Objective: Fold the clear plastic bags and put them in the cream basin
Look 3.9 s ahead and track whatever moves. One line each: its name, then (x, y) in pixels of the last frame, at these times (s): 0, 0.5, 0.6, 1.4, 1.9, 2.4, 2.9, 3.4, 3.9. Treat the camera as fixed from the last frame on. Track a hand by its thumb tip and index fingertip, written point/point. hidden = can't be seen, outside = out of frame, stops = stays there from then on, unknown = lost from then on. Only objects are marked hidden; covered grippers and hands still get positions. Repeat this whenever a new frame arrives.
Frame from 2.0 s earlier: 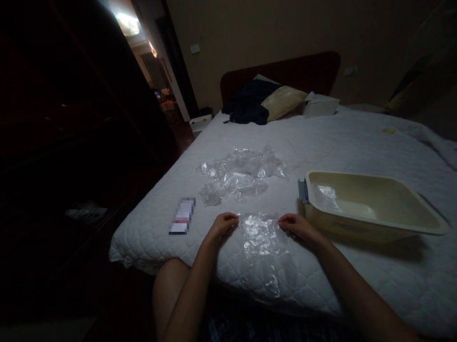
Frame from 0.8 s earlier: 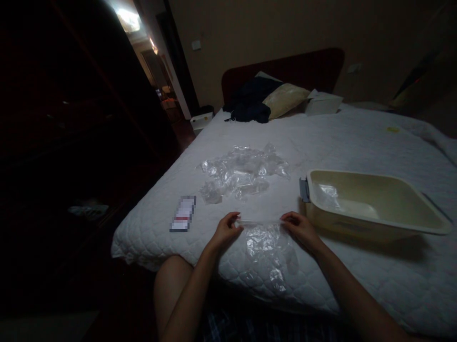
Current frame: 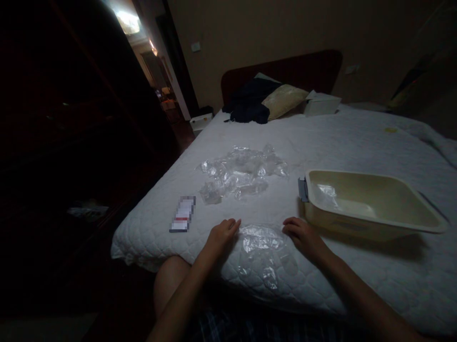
clear plastic bag: (264, 254) (261, 255) (260, 255) (261, 252) (261, 251) (260, 233) (263, 242) (261, 239) (259, 239)
left hand: (231, 233)/(241, 222) (254, 256)/(255, 233) (252, 256)/(254, 234) (240, 245)/(241, 227) (241, 231)/(238, 219) (241, 224)/(239, 215) (239, 234)/(244, 229) (234, 250)/(245, 232) (258, 256)/(260, 233)
right hand: (289, 231)/(283, 233) (262, 252)/(256, 228) (268, 253)/(260, 230) (285, 238)/(278, 221) (278, 228)/(280, 225) (277, 215)/(278, 213) (288, 235)/(283, 234) (293, 246)/(282, 245) (270, 251)/(260, 234)

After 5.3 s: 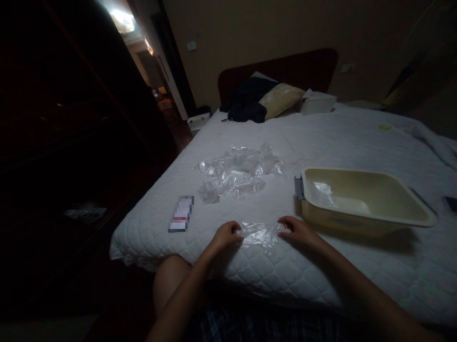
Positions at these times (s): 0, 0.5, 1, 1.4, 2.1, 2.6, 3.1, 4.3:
clear plastic bag: (259, 235) (260, 233) (263, 230) (261, 235) (265, 238) (260, 237) (260, 234) (271, 245)
left hand: (241, 238)/(240, 231) (242, 234)/(241, 218) (244, 231)/(247, 228) (241, 232)/(247, 228) (255, 255)/(261, 242) (256, 260)/(261, 244) (246, 234)/(249, 229) (259, 237)/(265, 232)
right hand: (280, 233)/(279, 224) (281, 228)/(277, 221) (282, 229)/(279, 224) (285, 238)/(279, 237) (286, 247)/(278, 236) (268, 262)/(261, 236) (281, 244)/(271, 228) (302, 224)/(291, 220)

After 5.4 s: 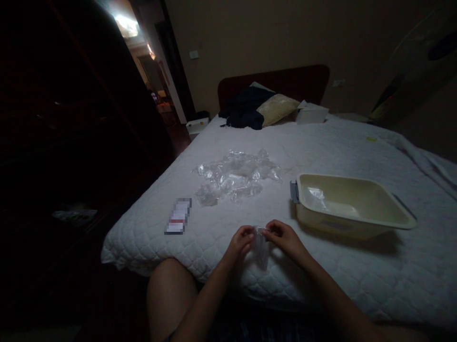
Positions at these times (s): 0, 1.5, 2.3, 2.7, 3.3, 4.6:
clear plastic bag: (261, 246) (257, 235) (262, 242) (287, 223) (317, 192) (310, 201)
right hand: (262, 231)/(266, 232) (265, 228)/(266, 227) (265, 232)/(264, 231) (295, 214)/(291, 211) (323, 182)/(319, 180) (310, 206)/(302, 202)

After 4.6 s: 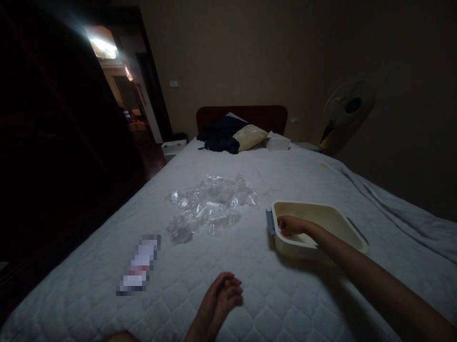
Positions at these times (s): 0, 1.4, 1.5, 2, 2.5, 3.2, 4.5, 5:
clear plastic bag: (224, 222) (225, 240) (226, 237) (241, 224) (231, 229) (229, 241) hidden (225, 272)
left hand: (226, 275)/(232, 277) (191, 258)/(195, 263) (191, 258)/(195, 263) (196, 255)/(200, 261) (229, 239)/(227, 239) (215, 241)/(211, 246) unknown
right hand: (287, 233)/(280, 229) (234, 231)/(232, 228) (236, 230)/(234, 228) (241, 229)/(238, 231) (236, 235)/(235, 235) (246, 236)/(247, 240) (248, 238)/(245, 233) (246, 239)/(237, 240)

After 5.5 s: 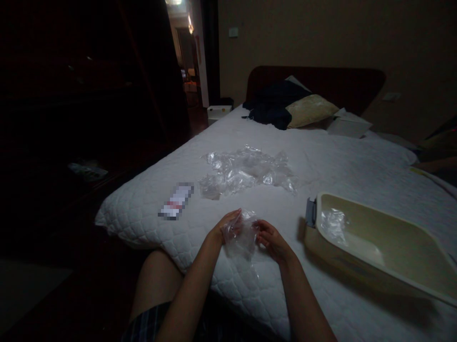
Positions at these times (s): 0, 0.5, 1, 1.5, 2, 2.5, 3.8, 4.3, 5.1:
clear plastic bag: (243, 239) (244, 238) (251, 232) (246, 236) (249, 239) (244, 238) (247, 243) (250, 242) (247, 247)
left hand: (240, 210)/(240, 217) (237, 209)/(239, 217) (225, 201)/(244, 210) (241, 213)/(246, 207) (242, 215)/(247, 214) (230, 217)/(228, 224) (242, 243)/(243, 226) (241, 242)/(243, 225) (237, 243)/(241, 227)
right hand: (260, 233)/(256, 223) (261, 234)/(259, 231) (270, 220)/(269, 222) (270, 220)/(261, 215) (265, 220)/(264, 216) (266, 218)/(265, 217) (279, 250)/(279, 242) (278, 253)/(279, 256) (289, 256)/(292, 257)

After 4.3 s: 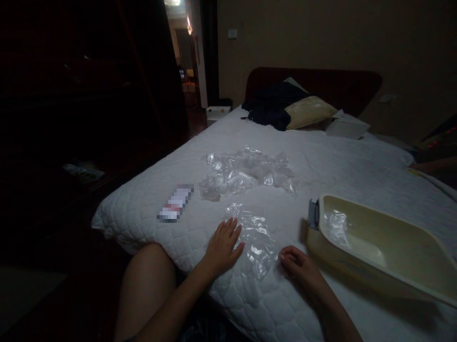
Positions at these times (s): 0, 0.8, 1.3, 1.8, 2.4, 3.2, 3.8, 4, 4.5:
clear plastic bag: (251, 245) (248, 250) (248, 250) (249, 251) (250, 248) (244, 251) stops
left hand: (243, 245)/(244, 227) (238, 246)/(242, 229) (238, 246)/(242, 229) (238, 245)/(242, 229) (237, 245)/(241, 229) (209, 213)/(217, 210) (211, 220)/(210, 225) (209, 224)/(205, 234) (211, 239)/(205, 245)
right hand: (280, 256)/(281, 259) (291, 259)/(294, 260) (267, 271)/(265, 265) (272, 271)/(276, 279) (276, 274)/(278, 283) (280, 279)/(280, 277) (291, 272)/(297, 285) (293, 268)/(292, 269) (290, 266)/(292, 276)

